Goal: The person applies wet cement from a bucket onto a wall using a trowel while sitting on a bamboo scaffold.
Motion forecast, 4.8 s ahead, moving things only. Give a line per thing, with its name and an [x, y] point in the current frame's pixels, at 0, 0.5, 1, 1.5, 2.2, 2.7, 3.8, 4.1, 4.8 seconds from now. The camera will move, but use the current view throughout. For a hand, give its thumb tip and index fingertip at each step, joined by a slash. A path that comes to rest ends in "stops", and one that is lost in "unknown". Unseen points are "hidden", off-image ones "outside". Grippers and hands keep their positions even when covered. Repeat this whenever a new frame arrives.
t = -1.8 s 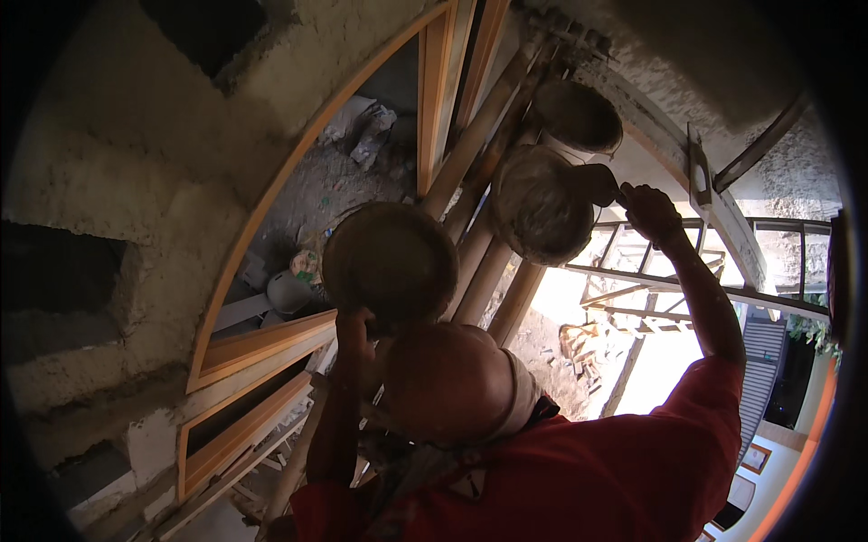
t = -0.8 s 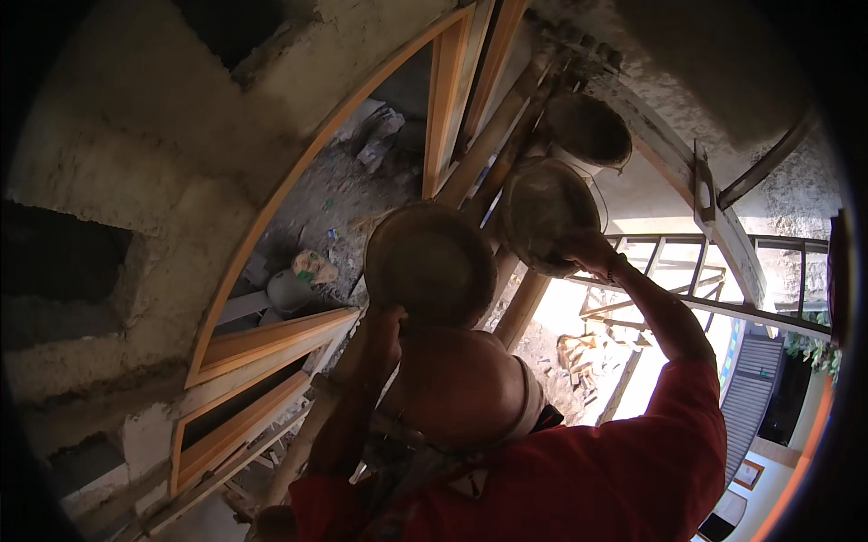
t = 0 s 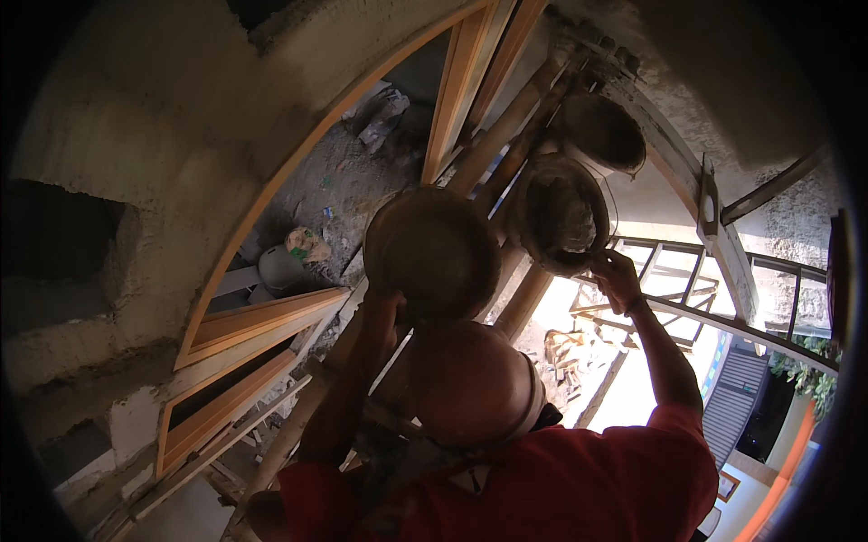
wooden-handled trowel: [580, 241] [507, 242] [454, 286] [522, 216] [573, 237] [567, 249] [583, 238] [510, 244] [449, 258]
right hand: [596, 265]/[595, 264] [542, 268]/[540, 269] [498, 282]/[482, 274] [581, 254]/[566, 242] [593, 239]/[594, 238] [582, 247]/[583, 248] [613, 257]/[605, 255] [548, 263]/[539, 264] [488, 261]/[477, 255]

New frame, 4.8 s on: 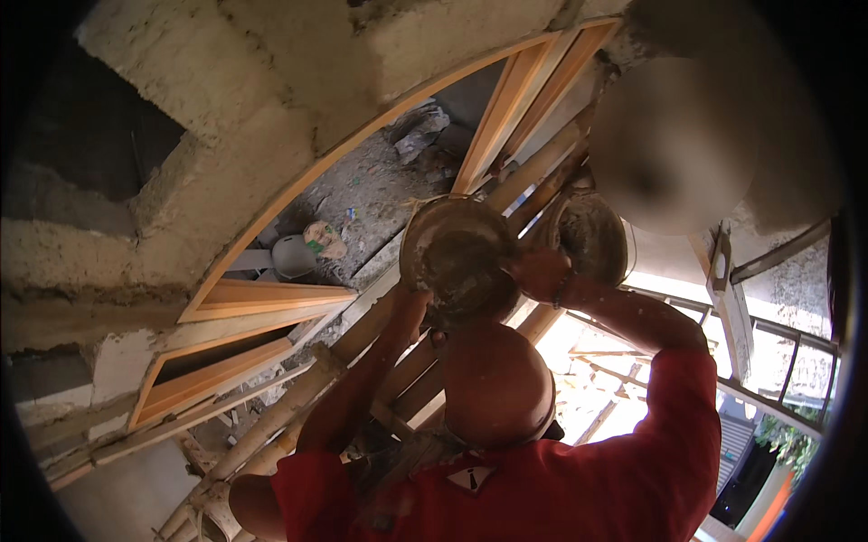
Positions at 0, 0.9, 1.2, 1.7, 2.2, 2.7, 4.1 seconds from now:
wooden-handled trowel: [477, 267] [465, 272] [467, 272] [453, 257] [459, 264] [446, 235] [462, 282]
left hand: [431, 295]/[429, 280] [422, 287]/[421, 281] [414, 286]/[414, 284] [424, 288]/[419, 276] stops
right hand: [514, 276]/[504, 269] [500, 292]/[489, 279] [497, 269]/[489, 263] [483, 265]/[485, 263] [491, 273]/[492, 268] [468, 252]/[472, 250] [487, 291]/[488, 284]

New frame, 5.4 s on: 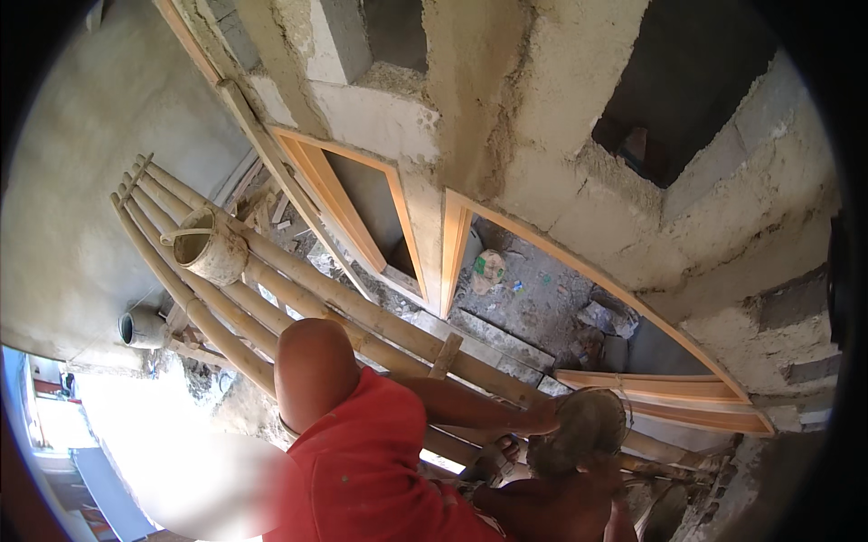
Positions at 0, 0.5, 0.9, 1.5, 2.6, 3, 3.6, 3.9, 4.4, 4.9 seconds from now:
dark mortar bucket: [580, 431] [578, 434] [577, 433] [584, 428] [585, 428] [581, 428] [579, 436] [576, 433] [576, 418] [546, 372]
wooden-handled trowel: [575, 450] [560, 451] [587, 443] hidden hidden hidden hidden [555, 448] [588, 434] [562, 401]
left hand: [563, 420]/[570, 408] [552, 423]/[563, 414] [556, 424]/[564, 411] [573, 409]/[580, 392] [576, 405]/[582, 390] [573, 408]/[579, 394] [561, 422]/[568, 407] [548, 427]/[558, 417] [541, 414]/[547, 405] [501, 363]/[513, 348]
right hand: [584, 474]/[587, 466] [557, 475]/[566, 468] [601, 462]/[611, 450] [577, 428]/[582, 417] [570, 432]/[574, 424] [568, 445]/[572, 438] [585, 481]/[590, 471] [573, 462]/[575, 462] [600, 454]/[604, 449] [589, 423]/[590, 409]

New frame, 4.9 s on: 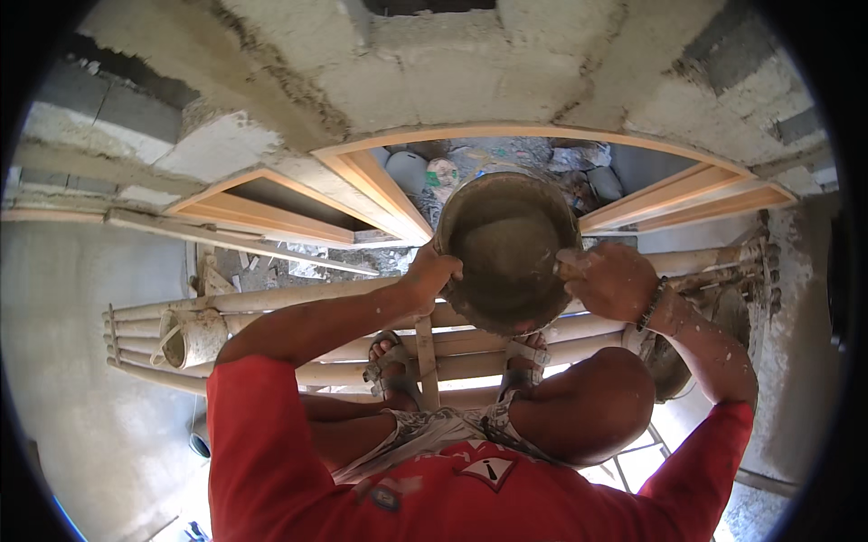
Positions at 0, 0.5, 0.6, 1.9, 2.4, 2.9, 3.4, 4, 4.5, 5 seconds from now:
dark mortar bucket: [507, 251] [392, 271] [378, 277] [286, 321] stops
wooden-handled trowel: [532, 275] [384, 296] [375, 299] [312, 335] [294, 310] [282, 325] [307, 312] [286, 301] [321, 316] [286, 305]
left hand: [456, 269]/[461, 248] [352, 305]/[354, 284] [346, 315]/[346, 295] [300, 363]/[291, 348] [301, 360]/[293, 348] [306, 365]/[300, 353] [310, 358]/[303, 351] [307, 358]/[299, 347] stops
right hand: [573, 284]/[568, 267] [430, 307]/[422, 289] [418, 305]/[407, 287] [320, 326]/[324, 318] [302, 302]/[297, 293] [289, 309]/[287, 303] [317, 305]/[319, 298] [290, 287]/[280, 277] [324, 301]/[322, 292] [309, 296]/[300, 280]

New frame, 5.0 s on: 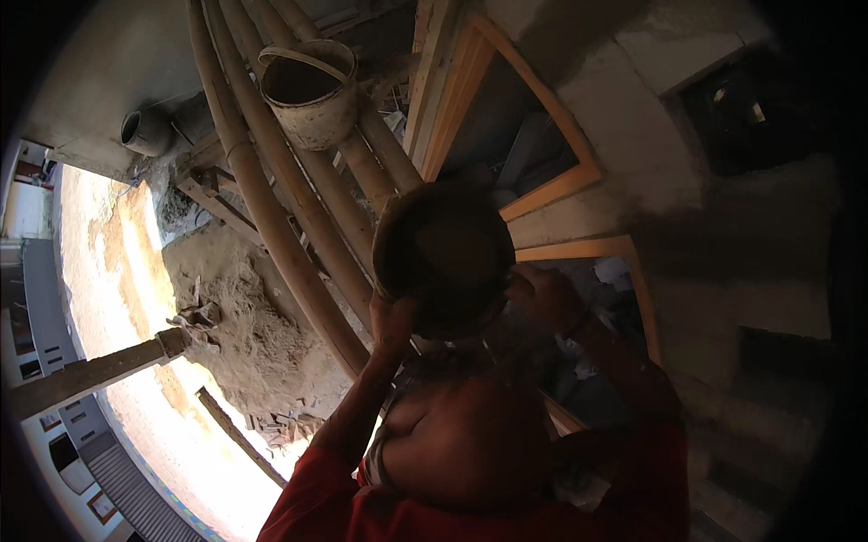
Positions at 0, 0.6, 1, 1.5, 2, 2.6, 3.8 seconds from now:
wooden-handled trowel: [472, 257] [593, 141] [553, 178] [466, 288] [486, 247] [613, 184] [601, 118]
right hand: [511, 296]/[515, 271] [636, 174]/[628, 151] [616, 215]/[609, 185] [497, 304]/[493, 275] [558, 286]/[557, 249] [657, 232]/[658, 198] [676, 160]/[668, 135]

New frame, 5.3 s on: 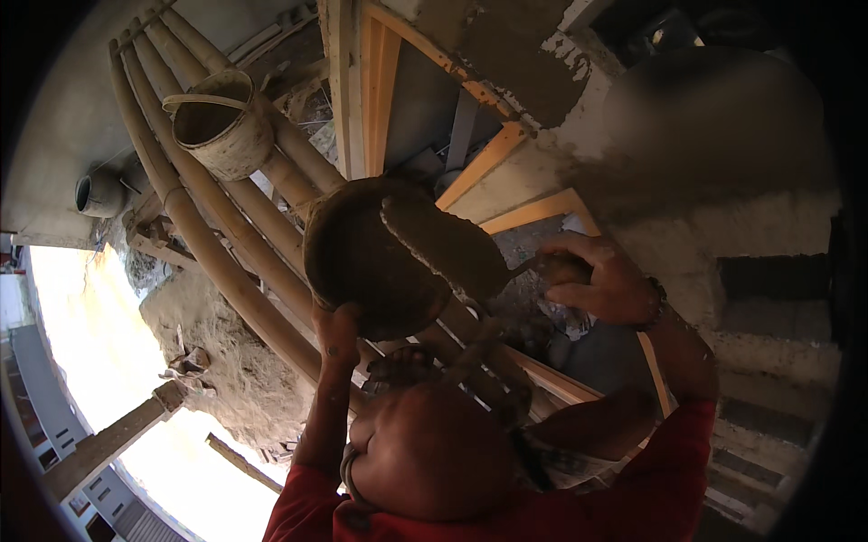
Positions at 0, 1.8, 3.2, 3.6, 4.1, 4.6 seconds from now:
dark mortar bucket: [380, 257] [379, 257] [392, 202] [378, 209] [428, 195] [459, 161]
wooden-handled trowel: [461, 253] [479, 95] [431, 164] outside [530, 134] [496, 203]
left hand: [355, 309]/[343, 279] [349, 304]/[342, 278] [354, 256]/[346, 226] [339, 262]/[331, 228] [373, 234]/[369, 203] [402, 201]/[395, 164]
right hand: [557, 289]/[545, 251] [616, 143]/[586, 96] [532, 203]/[524, 159] unknown

